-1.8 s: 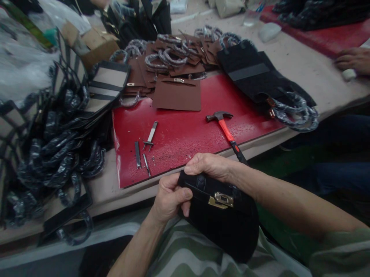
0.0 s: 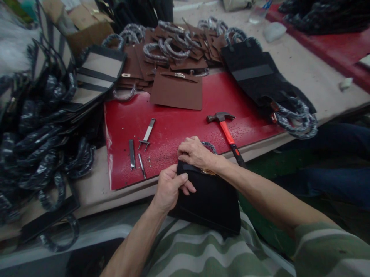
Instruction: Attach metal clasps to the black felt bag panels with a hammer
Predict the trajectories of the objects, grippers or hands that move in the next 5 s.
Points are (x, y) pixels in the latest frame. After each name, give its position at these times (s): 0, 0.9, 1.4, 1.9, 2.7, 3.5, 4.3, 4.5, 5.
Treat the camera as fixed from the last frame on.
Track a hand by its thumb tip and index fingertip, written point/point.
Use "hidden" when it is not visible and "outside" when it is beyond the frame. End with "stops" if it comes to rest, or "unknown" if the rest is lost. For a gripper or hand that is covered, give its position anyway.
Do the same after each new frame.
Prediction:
black felt bag panel with clasp and wrapped handles: (209, 200) (209, 195) (206, 190) (206, 187) (205, 192) (207, 188) (205, 187) stops
left hand: (192, 172)/(189, 173) (192, 175)/(189, 179) (190, 172)/(188, 175) (190, 168)/(189, 173) (190, 169)/(189, 172) (189, 165)/(187, 167) (186, 167)/(187, 167) stops
right hand: (179, 156)/(181, 157) (179, 154)/(180, 154) (180, 149)/(179, 152) (179, 149)/(176, 151) (178, 148)/(177, 148) (197, 153)/(195, 151) (192, 168)/(185, 160) (191, 165)/(185, 161) (192, 161)/(185, 158)

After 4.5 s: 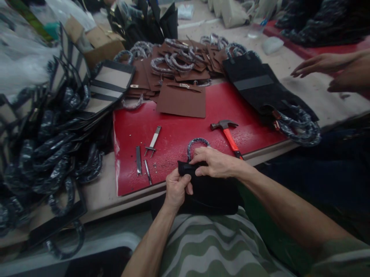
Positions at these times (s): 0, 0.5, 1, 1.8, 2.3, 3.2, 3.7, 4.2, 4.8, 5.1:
black felt bag panel with clasp and wrapped handles: (210, 193) (209, 191) (222, 198) (306, 217) (232, 92) (182, 131) (181, 130) (178, 125) (174, 120) (173, 121)
left hand: (190, 174)/(190, 175) (189, 172)/(189, 174) (204, 179)/(201, 179) (256, 142)/(238, 119) (94, 106)/(113, 119) (192, 149)/(198, 141) (198, 157)/(202, 143) (199, 153)/(201, 138) (142, 146)/(133, 153) (144, 161)/(136, 159)
right hand: (196, 172)/(190, 167) (197, 168)/(190, 165) (205, 176)/(197, 168) (347, 157)/(319, 158) unknown

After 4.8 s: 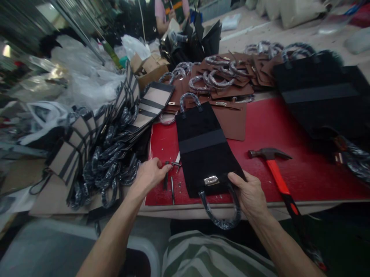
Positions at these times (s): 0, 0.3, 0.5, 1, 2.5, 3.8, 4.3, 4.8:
two-pronged metal hole punch: (177, 159) (177, 159) (177, 159) hidden (202, 155) (201, 154) (204, 155) (200, 156)
left hand: (169, 165)/(161, 169) (170, 179)/(163, 174) (164, 167)/(160, 164) (181, 161)/(176, 163) (217, 164)/(214, 159) (210, 158)/(210, 157) (211, 157)/(211, 158) (209, 160)/(209, 158)

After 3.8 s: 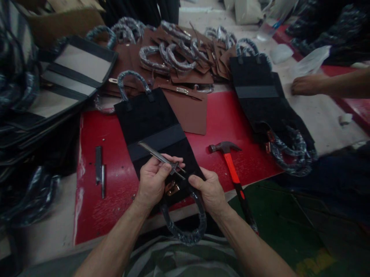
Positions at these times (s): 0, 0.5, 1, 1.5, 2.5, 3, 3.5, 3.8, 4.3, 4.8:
black felt bag panel with clasp and wrapped handles: (157, 142) (156, 147) (153, 146) (152, 146) (149, 155) (150, 160) (148, 160) (146, 156) (144, 155) (143, 156)
two-pronged metal hole punch: (160, 157) (164, 157) (159, 160) (159, 160) (158, 163) (156, 168) (151, 167) (153, 166) (155, 167) (159, 164)
left hand: (172, 162)/(171, 159) (173, 161)/(173, 160) (170, 165)/(170, 160) (170, 166)/(170, 161) (174, 172)/(172, 168) (173, 178)/(171, 173) (165, 175)/(165, 171) (163, 172)/(164, 170) (166, 173)/(167, 170) (169, 167)/(169, 167)
right hand: (188, 177)/(185, 175) (188, 181)/(183, 173) (186, 179)/(184, 174) (186, 179)/(185, 177) (186, 198)/(185, 197) (185, 202)/(184, 200) (179, 201)/(181, 202) (175, 200)/(178, 203) (177, 202)/(182, 204) (178, 198)/(179, 194)

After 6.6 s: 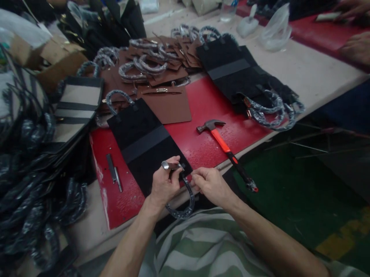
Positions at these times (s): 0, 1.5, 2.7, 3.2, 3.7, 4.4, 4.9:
claw hammer with orange and black handle: (223, 144) (229, 147) (236, 157) (228, 162) (237, 163) (244, 165) (242, 165)
two-pronged metal hole punch: (172, 166) (176, 163) (182, 158) (180, 160) (173, 163) stops
right hand: (195, 177)/(192, 183) (229, 149)/(229, 160) (229, 175)/(242, 179) (222, 172)/(234, 187) (237, 171)/(244, 186) (245, 173)/(249, 185) (245, 174)/(251, 188)

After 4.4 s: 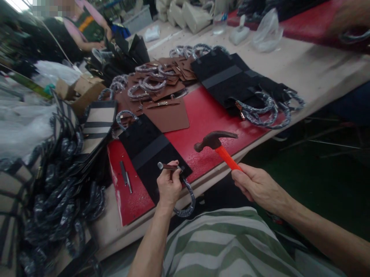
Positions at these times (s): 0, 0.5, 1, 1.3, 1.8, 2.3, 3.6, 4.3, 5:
claw hammer with orange and black handle: (232, 164) (228, 163) (212, 161) (211, 158) (234, 112) (259, 135) (214, 145) stops
two-pronged metal hole punch: (169, 167) (171, 167) (170, 165) (171, 164) (173, 164) (175, 165) hidden (112, 194) (117, 195)
left hand: (177, 169)/(178, 164) (178, 169)/(180, 164) (178, 170)/(179, 164) (178, 170)/(180, 166) (179, 170)/(181, 168) (179, 170)/(181, 168) (180, 171)/(181, 168) (123, 191)/(125, 200) (159, 191)/(160, 190)
right hand: (231, 170)/(238, 183) (227, 171)/(236, 184) (211, 173)/(225, 184) (210, 170)/(225, 182) (213, 153)/(226, 165) (212, 163)/(221, 172) (187, 174)/(181, 164) (187, 175)/(180, 164) (181, 173)/(176, 174)

